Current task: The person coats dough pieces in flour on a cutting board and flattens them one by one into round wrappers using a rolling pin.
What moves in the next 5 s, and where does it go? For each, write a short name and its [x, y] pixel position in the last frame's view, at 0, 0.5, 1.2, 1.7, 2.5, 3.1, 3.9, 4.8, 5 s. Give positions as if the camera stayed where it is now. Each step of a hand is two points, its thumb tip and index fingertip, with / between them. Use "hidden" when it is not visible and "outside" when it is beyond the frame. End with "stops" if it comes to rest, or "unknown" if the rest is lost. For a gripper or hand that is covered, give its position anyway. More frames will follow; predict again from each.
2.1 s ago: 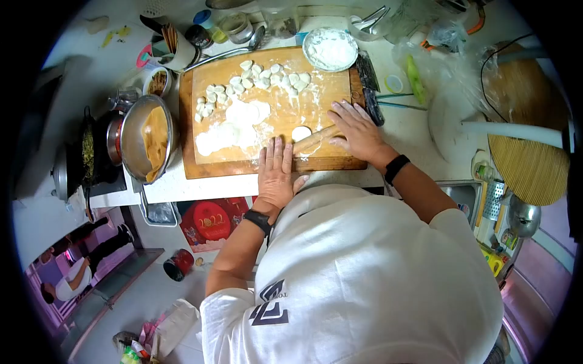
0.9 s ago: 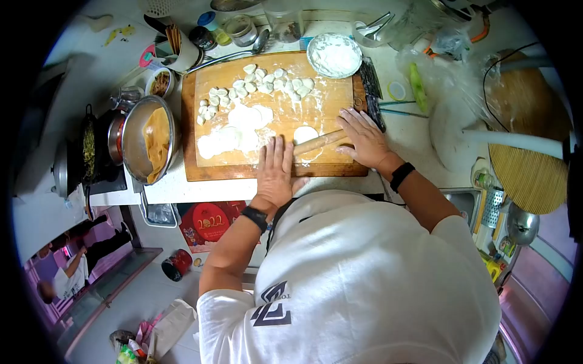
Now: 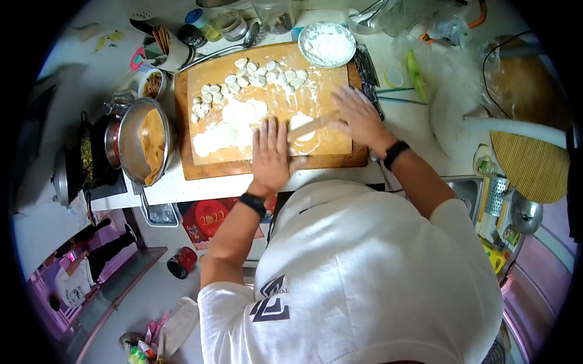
wooden rolling pin: [312, 126] [304, 115] [318, 149] [309, 152] [328, 152] [324, 153] [303, 121] [310, 129] [307, 122]
white dough piece: [302, 127] [302, 127] [306, 128] [224, 115] hidden hidden hidden hidden hidden
white dough piece: hidden hidden hidden hidden hidden [291, 102] [298, 131] stops
left hand: [306, 157]/[282, 121] [298, 132]/[270, 103] [296, 120]/[290, 119] [229, 128]/[227, 126] [312, 115]/[298, 88] [289, 100]/[289, 91] [294, 139]/[266, 112] [304, 157]/[277, 123] [302, 144]/[274, 113]
right hand: [333, 123]/[335, 95] [324, 105]/[330, 78] [349, 143]/[346, 133] [348, 146]/[345, 135] [343, 151]/[341, 143] [344, 150]/[341, 143] [322, 114]/[321, 84] [329, 126]/[331, 95] [325, 115]/[328, 86]

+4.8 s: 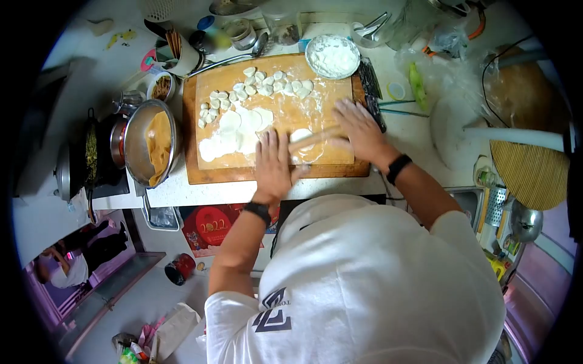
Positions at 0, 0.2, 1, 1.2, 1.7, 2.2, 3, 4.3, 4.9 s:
wooden rolling pin: [314, 138] [311, 131] [324, 155] [327, 163] [327, 168] [312, 121] [311, 119] [330, 153] [329, 157]
white dough piece: [302, 139] [302, 139] [305, 138] [306, 139] [311, 132] [309, 131] [309, 131] hidden hidden
white dough piece: hidden hidden hidden hidden hidden hidden hidden [309, 97] [306, 119]
left hand: [307, 166]/[282, 131] [306, 153]/[280, 121] [298, 133]/[292, 127] [295, 128]/[292, 126] [306, 147]/[304, 141] [300, 140]/[280, 111] [304, 141]/[283, 109] [325, 130]/[314, 98] [321, 109]/[318, 93]
right hand: [332, 136]/[335, 106] [329, 125]/[333, 97] [345, 149]/[343, 142] [348, 157]/[344, 151] [352, 159]/[349, 154] [330, 115]/[333, 92] [327, 114]/[334, 90] [346, 154]/[346, 147] [346, 155]/[346, 148]

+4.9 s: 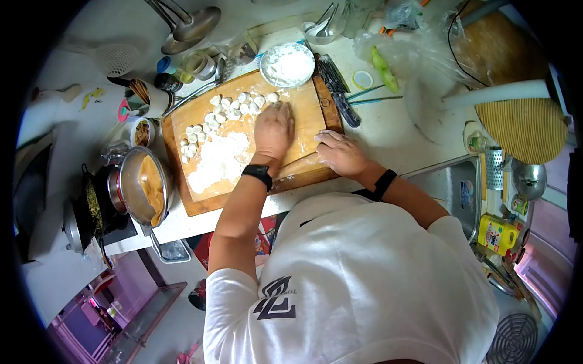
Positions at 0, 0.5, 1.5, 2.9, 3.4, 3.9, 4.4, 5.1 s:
wooden rolling pin: [308, 164] [286, 153] [276, 140] [303, 172] [299, 178] [296, 179] [301, 185] [299, 190]
white dough piece: [275, 134] [276, 154] [276, 154] [269, 141] [268, 152] [268, 152] [269, 149] [275, 154]
left hand: [290, 120]/[283, 105] [280, 174]/[259, 153] [278, 158]/[247, 134] [271, 148]/[266, 143] [234, 177]/[226, 180] [228, 171]/[223, 174] [276, 162]/[271, 159] [262, 170]/[259, 166]
right hand: [324, 158]/[322, 151] [305, 144]/[300, 132] [292, 131]/[291, 102] [321, 160]/[318, 155] [322, 165]/[320, 159] [321, 164]/[317, 158] [324, 173]/[320, 167] [323, 180]/[318, 173]

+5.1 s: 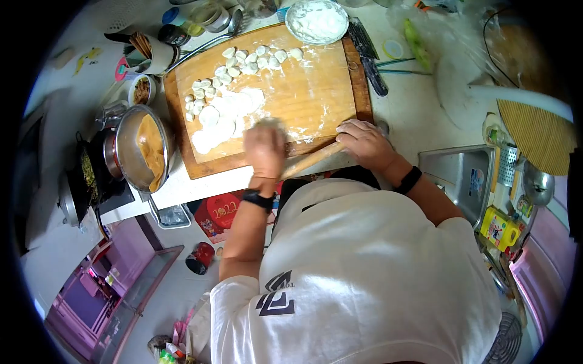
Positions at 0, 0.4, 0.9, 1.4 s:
wooden rolling pin: [320, 156] [317, 137] [318, 129] [316, 119]
left hand: [279, 131]/[275, 126] [297, 154]/[285, 131] [306, 168]/[290, 133] [304, 156]/[286, 119]
right hand: [346, 147]/[342, 139] [347, 135]/[344, 121] [336, 128]/[336, 98] [335, 114]/[338, 86]

